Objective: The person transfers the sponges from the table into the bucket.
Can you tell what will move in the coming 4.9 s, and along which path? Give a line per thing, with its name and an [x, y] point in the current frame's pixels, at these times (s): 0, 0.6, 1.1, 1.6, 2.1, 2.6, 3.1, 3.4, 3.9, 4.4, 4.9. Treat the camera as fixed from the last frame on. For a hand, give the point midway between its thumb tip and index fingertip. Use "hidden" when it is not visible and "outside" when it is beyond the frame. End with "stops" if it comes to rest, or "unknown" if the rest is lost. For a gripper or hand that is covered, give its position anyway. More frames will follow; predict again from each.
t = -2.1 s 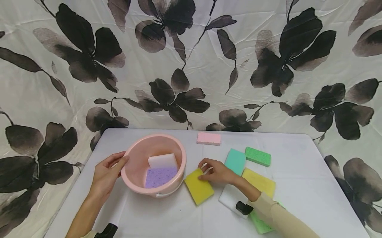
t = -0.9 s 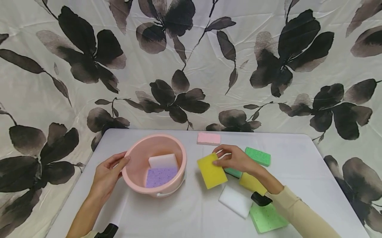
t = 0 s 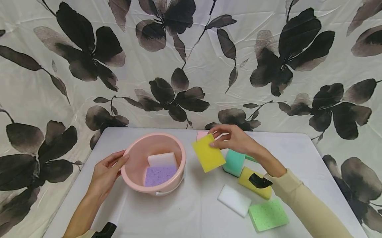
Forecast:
bright yellow sponge: [209, 153] [194, 143] [176, 144] [163, 151] [159, 162] [157, 170] [157, 174] stops
right hand: [204, 140] [189, 130] [173, 130] [157, 138] [151, 149] [146, 160] [145, 166] [143, 162] [145, 157] [156, 155] [169, 153]

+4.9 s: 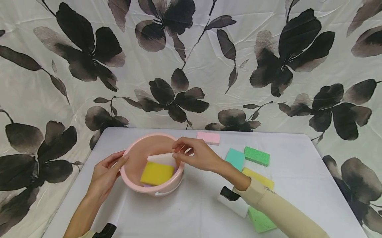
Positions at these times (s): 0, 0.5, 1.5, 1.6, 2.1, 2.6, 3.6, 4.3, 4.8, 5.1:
white sponge: [233, 202] [233, 202] [233, 202] [233, 202] [233, 202] [233, 200] [231, 196] [226, 182] [217, 168] [209, 160]
right hand: [169, 153] [184, 157] [211, 171] [213, 173] [218, 185] [219, 191] [220, 182] [217, 168] [209, 155] [202, 147]

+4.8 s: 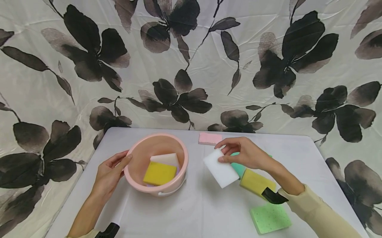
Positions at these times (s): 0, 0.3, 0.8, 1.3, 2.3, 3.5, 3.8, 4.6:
white sponge: [221, 168] [214, 160] [198, 152] [182, 147] [161, 154] [161, 160] stops
right hand: [212, 155] [206, 147] [191, 138] [175, 134] [152, 143] [149, 151] [151, 149] [170, 143]

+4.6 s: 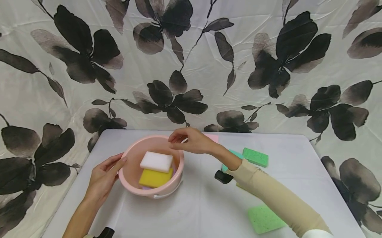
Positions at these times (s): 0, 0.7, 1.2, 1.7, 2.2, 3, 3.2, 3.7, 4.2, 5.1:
pale yellow sponge: [254, 185] [254, 185] [254, 185] [254, 185] [254, 185] [255, 185] [256, 186] [258, 186] [254, 180] [236, 164]
right hand: [165, 145] [191, 140] [208, 143] [224, 149] [236, 158] [242, 175] [243, 176] [246, 175] [244, 168] [229, 153]

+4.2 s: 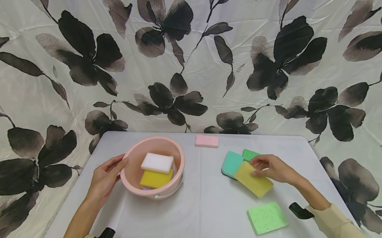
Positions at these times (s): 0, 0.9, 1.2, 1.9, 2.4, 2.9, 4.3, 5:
pale yellow sponge: [254, 179] [235, 164] [228, 160] [205, 152] [186, 149] [170, 153] [153, 174] [152, 174]
right hand: [244, 169] [229, 154] [223, 150] [201, 142] [182, 138] [166, 141] [144, 163] [159, 159]

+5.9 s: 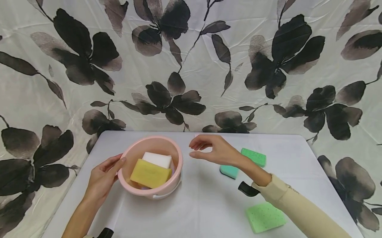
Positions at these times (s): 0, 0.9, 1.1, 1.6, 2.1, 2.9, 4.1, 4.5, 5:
large light green sponge: [266, 217] [266, 217] [266, 217] [266, 217] [266, 217] [265, 217] [250, 204] [238, 191] [226, 177]
right hand: [185, 152] [218, 160] [224, 165] [236, 180] [243, 194] [246, 211] [243, 196] [234, 183] [226, 170]

